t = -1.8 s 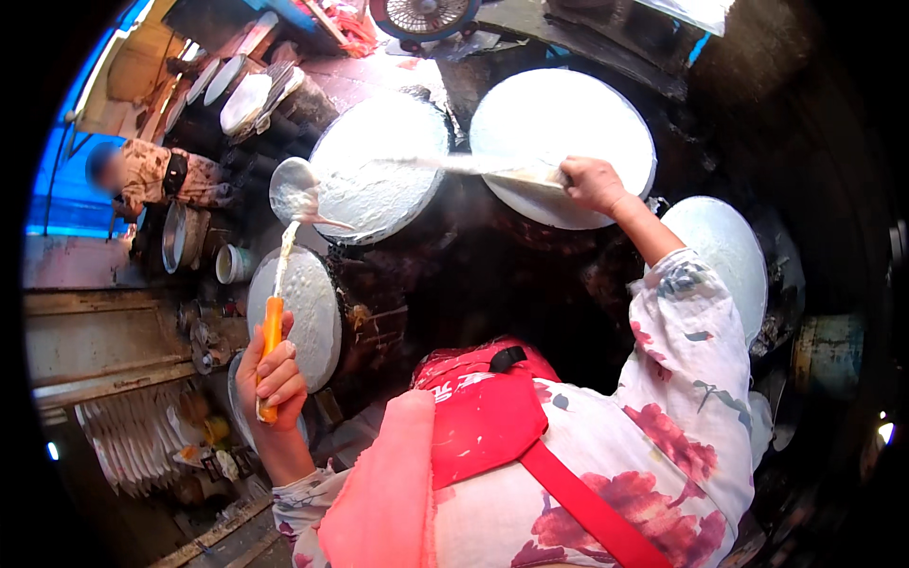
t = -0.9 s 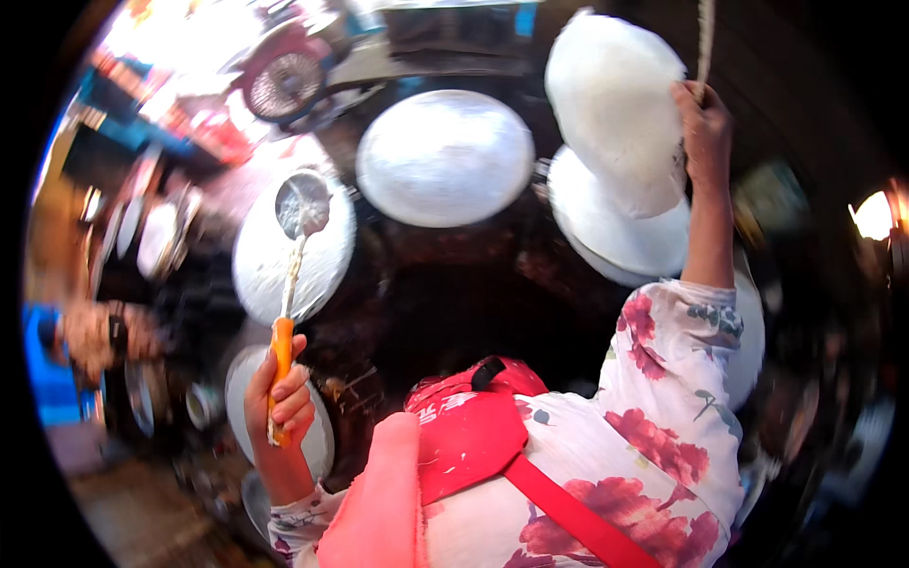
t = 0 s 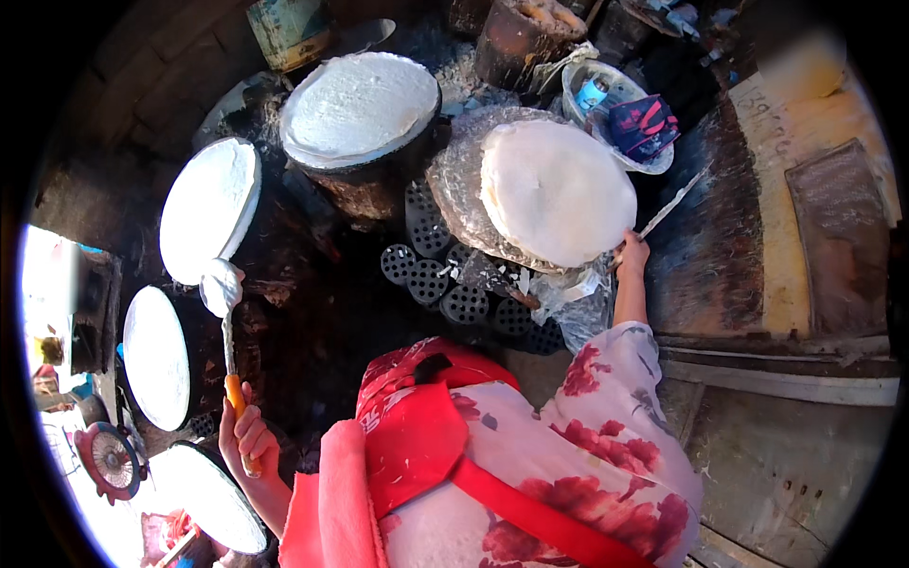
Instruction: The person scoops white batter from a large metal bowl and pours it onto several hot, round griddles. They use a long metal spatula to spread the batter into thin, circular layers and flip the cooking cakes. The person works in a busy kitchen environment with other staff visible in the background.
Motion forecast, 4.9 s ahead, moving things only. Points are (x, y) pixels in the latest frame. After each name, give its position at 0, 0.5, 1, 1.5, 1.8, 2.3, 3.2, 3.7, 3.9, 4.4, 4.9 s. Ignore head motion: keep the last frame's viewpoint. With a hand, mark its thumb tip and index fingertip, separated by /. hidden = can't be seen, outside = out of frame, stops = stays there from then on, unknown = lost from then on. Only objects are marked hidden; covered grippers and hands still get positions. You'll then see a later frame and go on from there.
metal ladle with orange handle: (229, 355) (215, 348) (142, 365) (159, 343) (147, 351) (152, 392) (178, 440) (188, 451) (197, 461) (198, 459) (217, 430)
long metal spatula: (663, 213) (459, 132) (194, 278) (180, 306) (179, 304) (164, 327) (159, 321) (155, 345) (162, 338) (144, 338) (199, 323)
left hand: (223, 404)/(242, 384) (221, 387)/(235, 365) (158, 383)/(166, 377) (185, 366)/(169, 364) (177, 373)/(158, 372) (183, 408)/(165, 413) (210, 444)/(200, 453) (216, 453)/(215, 459) (220, 458)/(221, 463) (219, 453)/(221, 459) (249, 434)/(240, 443)
right hand: (627, 225)/(625, 228) (492, 201)/(497, 202) (243, 298)/(259, 303) (217, 335)/(223, 331) (212, 332)/(215, 326) (203, 332)/(205, 329) (182, 307)/(185, 307) (182, 306)/(184, 307) (179, 303)/(180, 303) (164, 305)/(168, 303) (220, 263)/(219, 262)

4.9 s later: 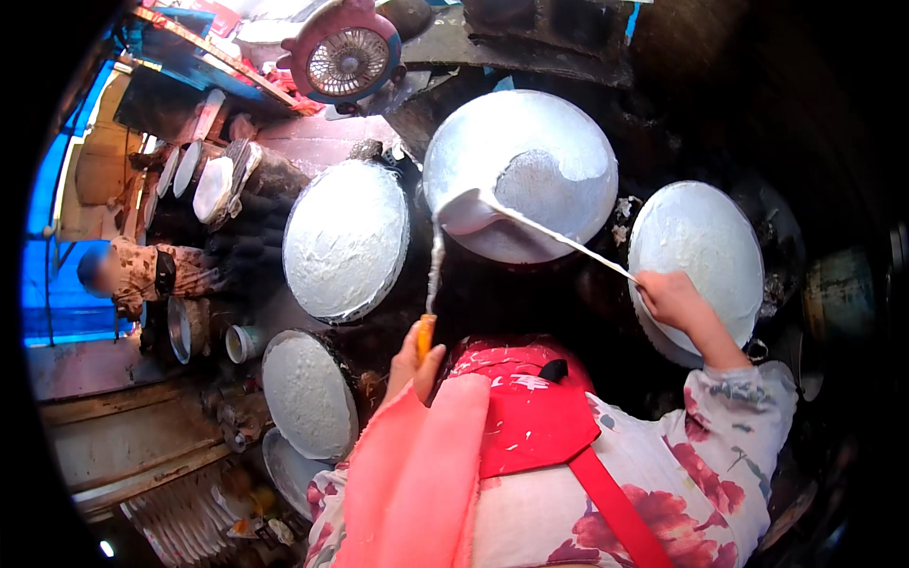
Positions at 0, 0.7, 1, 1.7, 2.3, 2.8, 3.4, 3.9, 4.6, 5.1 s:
metal ladle with orange handle: (433, 281) (376, 263) (390, 261) (408, 265) (415, 261) (425, 256) (416, 236) (420, 234) (360, 214) (367, 217)
long metal spatula: (568, 241) (556, 265) (551, 239) (580, 221) (583, 209) (531, 196) (574, 221) (479, 209) (530, 202) (571, 226)
left hand: (438, 345)/(423, 317) (384, 324)/(384, 313) (390, 316)/(393, 308) (406, 320)/(412, 309) (412, 312)/(419, 301) (417, 305)/(428, 297) (417, 279)/(419, 276) (416, 269)/(423, 267) (338, 250)/(369, 243) (341, 244)/(375, 245)
right hand: (642, 291)/(643, 286) (556, 320)/(553, 333) (568, 307)/(570, 313) (594, 285)/(597, 293) (579, 260)/(583, 264) (573, 250)/(572, 248) (568, 285)/(574, 290) (484, 274)/(493, 279) (545, 251)/(548, 252) (526, 275)/(535, 276)

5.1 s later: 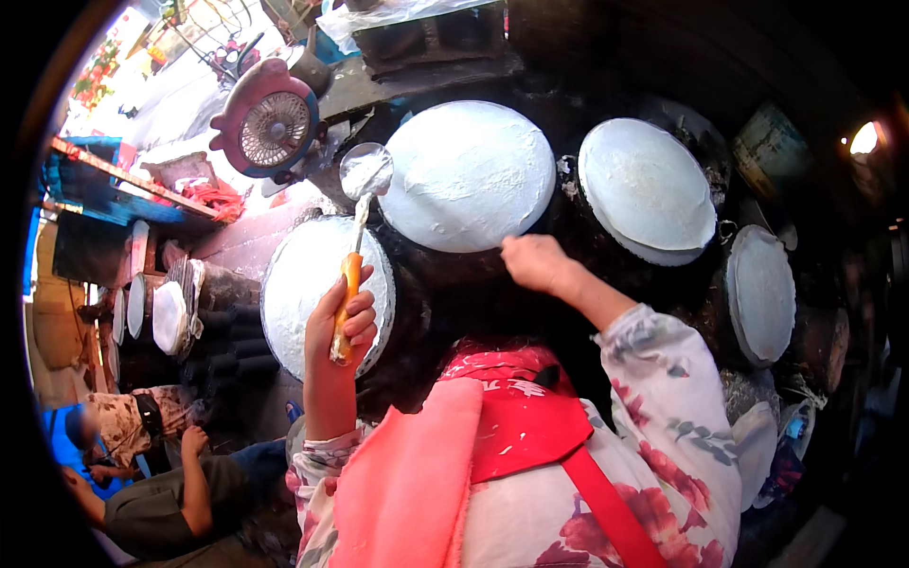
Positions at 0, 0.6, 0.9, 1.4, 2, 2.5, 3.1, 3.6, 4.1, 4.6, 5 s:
metal ladle with orange handle: (357, 241) (419, 216) (444, 238) (498, 278) (680, 224) (701, 227) (680, 240) (722, 232) (795, 296) (785, 334) (781, 319)
long metal spatula: (528, 197) (586, 204) (593, 207) (714, 114) (810, 509) (746, 530) (730, 233) (804, 532) (733, 537) (762, 371) (775, 361)
thin round white pancake: (648, 186) (648, 186) (648, 186) (693, 124) (806, 434) (784, 467) (784, 467) (784, 467) hidden hidden hidden
thin round white pancake: (761, 295) (761, 295) (761, 295) (761, 295) (761, 295) (761, 295) (761, 295) (808, 436) (745, 463) stops
left hand: (338, 277)/(372, 267) (384, 250)/(422, 244) (405, 280)/(447, 269) (466, 321)/(505, 307) (648, 226)/(663, 242) (676, 222)/(692, 241) (657, 250)/(674, 262) (699, 228)/(709, 245) (784, 284)/(783, 304) (762, 349)/(765, 332) (753, 327)/(769, 307)
right hand: (511, 255)/(518, 254) (604, 284)/(610, 285) (645, 247)/(644, 242) (720, 187)/(718, 186) (796, 483)/(793, 483) (718, 517)/(713, 522) (736, 297)/(738, 294) (796, 495)/(794, 494) (707, 517)/(699, 519) (732, 386)/(722, 385) (753, 397)/(756, 391)

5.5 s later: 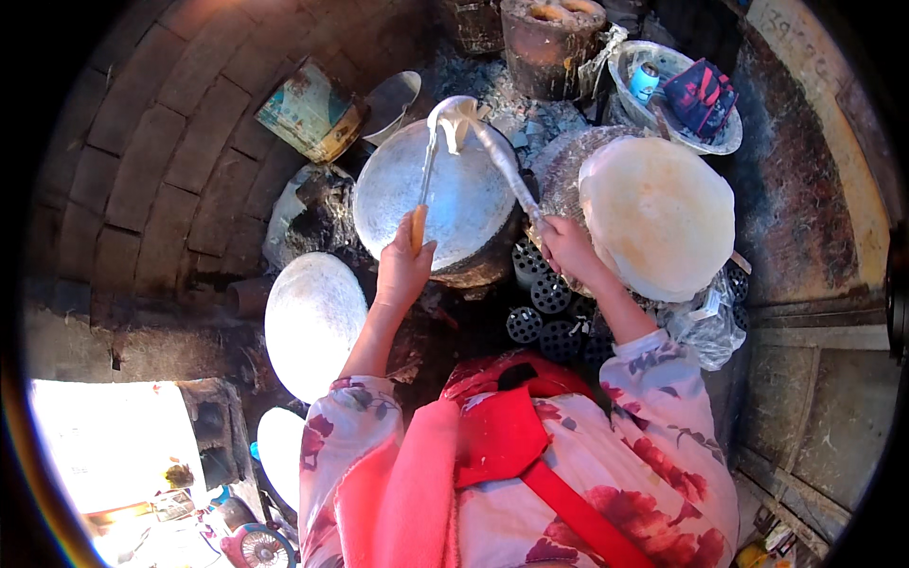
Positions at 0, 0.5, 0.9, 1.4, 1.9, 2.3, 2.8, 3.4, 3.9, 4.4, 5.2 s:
metal ladle with orange handle: (425, 185) (434, 183) (416, 174) (391, 170) (364, 200) (346, 234) (344, 272) (345, 277) (398, 321) (349, 290) (358, 288)
long metal spatula: (511, 173) (501, 186) (481, 181) (471, 164) (421, 170) (433, 162) (421, 151) (416, 216) (509, 226) (479, 232) (494, 254)
left hand: (433, 245)/(411, 212) (445, 232)/(426, 210) (431, 218)/(408, 198) (408, 212)/(387, 199) (381, 234)/(367, 222) (360, 267)/(355, 259) (354, 321)/(357, 309) (359, 324)/(363, 318) (406, 375)/(399, 359) (369, 344)/(363, 326) (369, 334)/(375, 329)
right hand: (541, 222)/(542, 234) (513, 244)/(514, 240) (491, 233)/(499, 225) (484, 223)/(487, 218) (468, 210)/(469, 204) (473, 194)/(472, 186) (475, 184)/(474, 182) (485, 215)/(487, 216) (571, 289)/(573, 283) (497, 300)/(499, 305) (525, 284)/(532, 288)

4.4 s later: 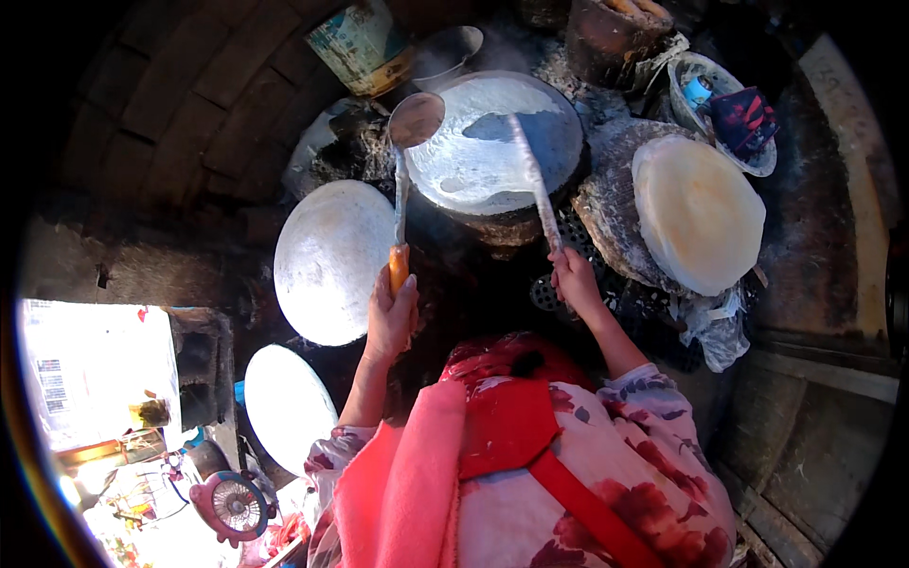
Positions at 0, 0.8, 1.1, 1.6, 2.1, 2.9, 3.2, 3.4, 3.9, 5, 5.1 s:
metal ladle with orange handle: (401, 216) (411, 215) (418, 214) (420, 218) (414, 229) (400, 236) (401, 226) (406, 233) (422, 233) (443, 239) (448, 237)
long metal spatula: (537, 187) (546, 213) (568, 137) (593, 146) (546, 150) (472, 157) (464, 164) (521, 183) (575, 179) (524, 194) (498, 209)
left hand: (413, 277)/(406, 258) (415, 266)/(420, 263) (419, 265)/(425, 258) (422, 267)/(430, 261) (415, 276)/(427, 268) (400, 282)/(412, 275) (399, 274)/(413, 265) (406, 278)/(418, 270) (422, 277)/(432, 272) (455, 278)/(457, 282) (462, 278)/(463, 281)
right hand: (543, 258)/(542, 264) (572, 248)/(576, 254) (593, 181)/(595, 195) (594, 204)/(596, 201) (556, 218)/(559, 208) (524, 207)/(523, 199) (488, 223)/(493, 225) (528, 240)/(523, 246) (567, 247)/(566, 254) (552, 258)/(556, 264) (535, 268)/(540, 273)

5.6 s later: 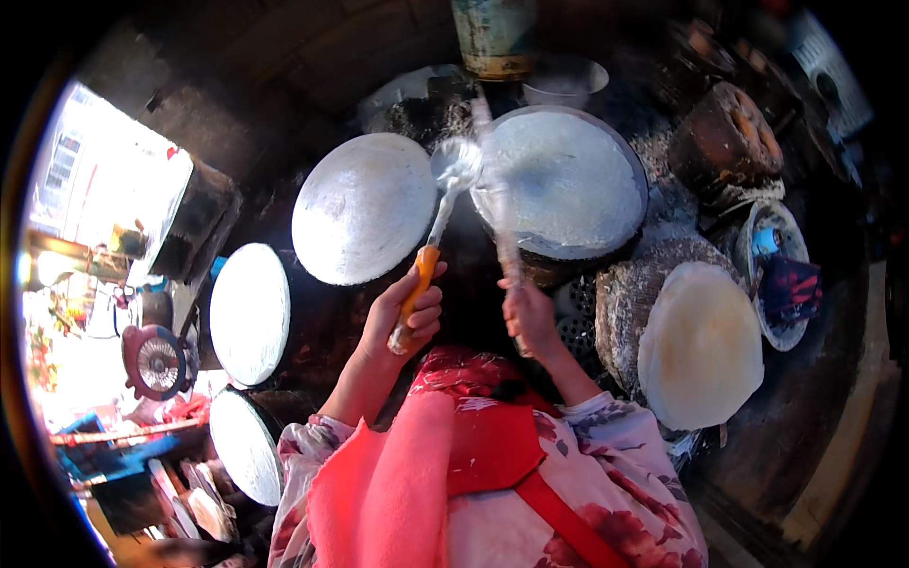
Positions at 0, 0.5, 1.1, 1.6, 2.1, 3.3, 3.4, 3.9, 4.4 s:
metal ladle with orange handle: (436, 234) (330, 276) (283, 504) (285, 548) (278, 555) outside outside outside outside
long metal spatula: (500, 213) (529, 234) (593, 246) hidden hidden (239, 429) (247, 441) outside outside
left hand: (406, 271)/(439, 265) (319, 338)/(350, 312) (309, 527)/(313, 508) (312, 567)/(307, 556) (294, 563)/(290, 552) (284, 563)/(287, 560) outside/(293, 563) outside outside
right hand: (520, 285)/(506, 285) (535, 287)/(542, 294) (573, 262)/(568, 268) outside outside (277, 427)/(286, 427) (285, 437)/(292, 434) (371, 553)/(369, 548) outside/(352, 565)

